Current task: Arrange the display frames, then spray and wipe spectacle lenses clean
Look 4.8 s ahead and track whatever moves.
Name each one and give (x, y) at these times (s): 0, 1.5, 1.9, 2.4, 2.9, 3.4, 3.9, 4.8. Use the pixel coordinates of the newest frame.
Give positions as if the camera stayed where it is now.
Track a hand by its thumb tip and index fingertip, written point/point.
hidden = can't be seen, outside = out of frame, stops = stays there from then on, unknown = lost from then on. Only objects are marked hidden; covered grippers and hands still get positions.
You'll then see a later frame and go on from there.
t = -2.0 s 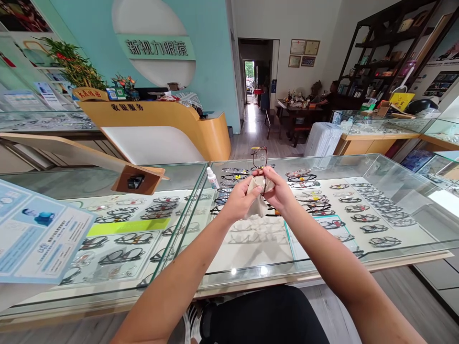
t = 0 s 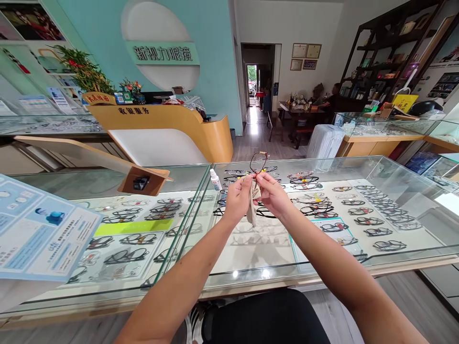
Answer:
dark-framed spectacles with yellow tag: (257, 172) (247, 175) (249, 176) (248, 176) (248, 177) (253, 175) (262, 171) (281, 158)
beige cleaning cloth: (252, 201) (245, 188) (247, 193) (245, 190) (245, 192) (246, 186) (256, 190) (262, 245)
left hand: (253, 175)/(257, 181) (256, 179)/(248, 175) (245, 171)/(248, 179) (257, 180)/(249, 177) (238, 165)/(245, 175) (234, 162)/(246, 157) (248, 169)/(257, 162) (287, 225)/(291, 231)
right hand: (257, 176)/(254, 178) (253, 184)/(252, 187) (252, 186)/(252, 191) (254, 185)/(254, 190) (252, 185)/(250, 191) (255, 182)/(256, 186) (261, 175)/(261, 180) (284, 154)/(282, 162)

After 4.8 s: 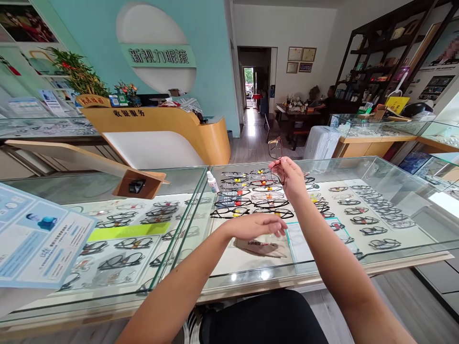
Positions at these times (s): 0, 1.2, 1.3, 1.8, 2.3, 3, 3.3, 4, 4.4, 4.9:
dark-framed spectacles with yellow tag: (276, 160) (261, 156) (263, 129) (254, 112) (249, 109) (255, 111) (262, 108) (262, 107) (258, 109) (258, 109)
left hand: (283, 225)/(288, 231) (256, 162)/(236, 141) (258, 144)/(231, 117) (252, 128)/(214, 96) (250, 125)/(214, 92) (249, 121)/(223, 98) (247, 122)/(226, 94) (248, 122)/(223, 97) (245, 120)/(222, 98) (241, 118)/(222, 97)
right hand: (280, 156)/(278, 164) (304, 152)/(299, 157) (308, 151)/(300, 160) (287, 150)/(293, 144) (269, 130)/(287, 91) (275, 127)/(288, 103) (285, 124)/(292, 99) (284, 123)/(291, 100) (280, 123)/(285, 103) (278, 125)/(284, 107)

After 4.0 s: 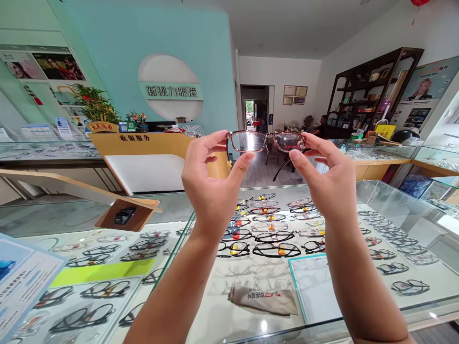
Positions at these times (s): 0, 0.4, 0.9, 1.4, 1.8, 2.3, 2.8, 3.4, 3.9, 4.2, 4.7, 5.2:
dark-framed spectacles with yellow tag: (268, 140) (265, 142) (264, 142) (266, 141) (267, 142) (266, 145) (265, 145) (265, 144) (264, 145) (264, 142) (259, 141) (259, 144)
left hand: (254, 155)/(229, 132) (251, 153)/(229, 132) (247, 151)/(229, 131) (246, 151)/(233, 135) (247, 151)/(235, 136) (252, 153)/(232, 139) (254, 154)/(232, 137) (248, 152)/(231, 140) (250, 152)/(230, 138) (251, 153)/(234, 136) (254, 153)/(228, 132) (257, 163)/(216, 134)
right hand: (292, 156)/(297, 133) (287, 156)/(290, 136) (285, 157)/(289, 138) (288, 154)/(295, 126) (289, 155)/(297, 124) (289, 156)/(291, 137) (287, 158)/(287, 141) (289, 155)/(293, 133) (288, 157)/(289, 138) (287, 156)/(295, 125) (284, 157)/(291, 122) (283, 160)/(291, 128)

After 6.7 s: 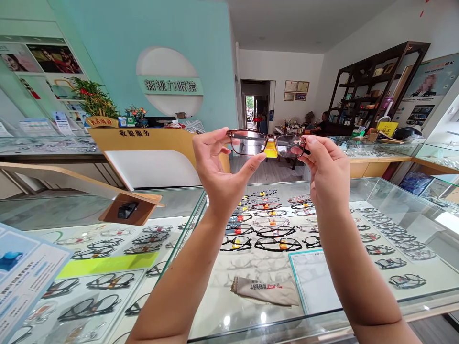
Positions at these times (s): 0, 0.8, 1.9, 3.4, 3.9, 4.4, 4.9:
dark-framed spectacles with yellow tag: (269, 144) (270, 145) (274, 141) (314, 209) hidden hidden hidden
left hand: (270, 163)/(226, 131) (270, 156)/(232, 136) (261, 143)/(274, 166) (260, 150)/(256, 159) (262, 150)/(260, 160) (262, 150)/(258, 159) (273, 163)/(266, 168)
right hand: (307, 137)/(301, 140) (308, 134)/(300, 143) (268, 164)/(268, 160) (313, 212)/(312, 212) (319, 216)/(312, 216) (313, 211)/(310, 215) (315, 204)/(309, 208)

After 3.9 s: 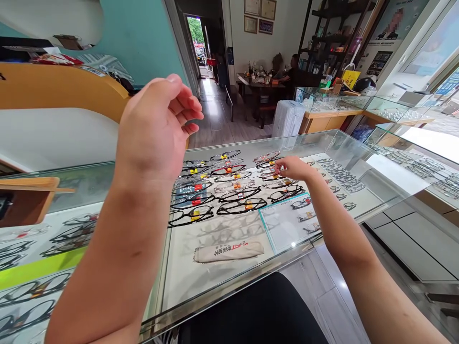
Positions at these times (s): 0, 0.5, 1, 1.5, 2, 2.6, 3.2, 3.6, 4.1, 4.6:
thin round metal-framed spectacles: hidden hidden (279, 160) (234, 147) (211, 174) (208, 178) (211, 175) (201, 175) (205, 174) (204, 172)
left hand: (182, 79)/(185, 99) (180, 77)/(181, 99) (203, 102)/(189, 110) (222, 166)/(218, 172) (213, 179)/(213, 183) (202, 176)/(205, 178) (203, 176)/(206, 176) (180, 165)/(168, 157) (175, 174)/(187, 172) (170, 178)/(182, 174)
right hand: (283, 173)/(277, 175) (277, 169)/(275, 174) (279, 162)/(273, 167) (244, 153)/(230, 150) (222, 180)/(209, 175) (220, 187)/(201, 179) (220, 185)/(223, 190) (216, 188)/(218, 191) (220, 187)/(218, 189) (222, 186)/(223, 187)

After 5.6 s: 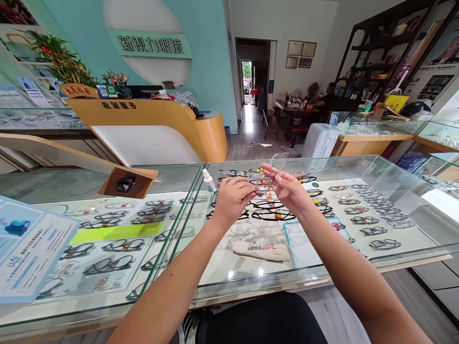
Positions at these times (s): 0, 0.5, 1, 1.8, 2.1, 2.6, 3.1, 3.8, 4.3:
beige cleaning cloth: (261, 250) (261, 250) (261, 250) (261, 250) (261, 250) (261, 250) (261, 250) (261, 250) (277, 253)
thin round metal-framed spectacles: (273, 170) (289, 165) (284, 167) (259, 184) (257, 187) (267, 181) (275, 171) (279, 169) (283, 166)
small white spray bottle: (209, 181) (204, 177) (213, 179) (235, 182) (241, 187) (251, 192) (200, 174) (203, 181) (203, 181)
left hand: (256, 191)/(259, 193) (213, 173)/(194, 164) unknown
right hand: (274, 176)/(273, 180) (292, 168)/(289, 170) (288, 172)/(286, 171) (262, 188)/(265, 191) (257, 193)/(261, 195) (269, 179)/(271, 185) (279, 170)/(278, 173) (283, 168)/(281, 171) (286, 166)/(285, 168)

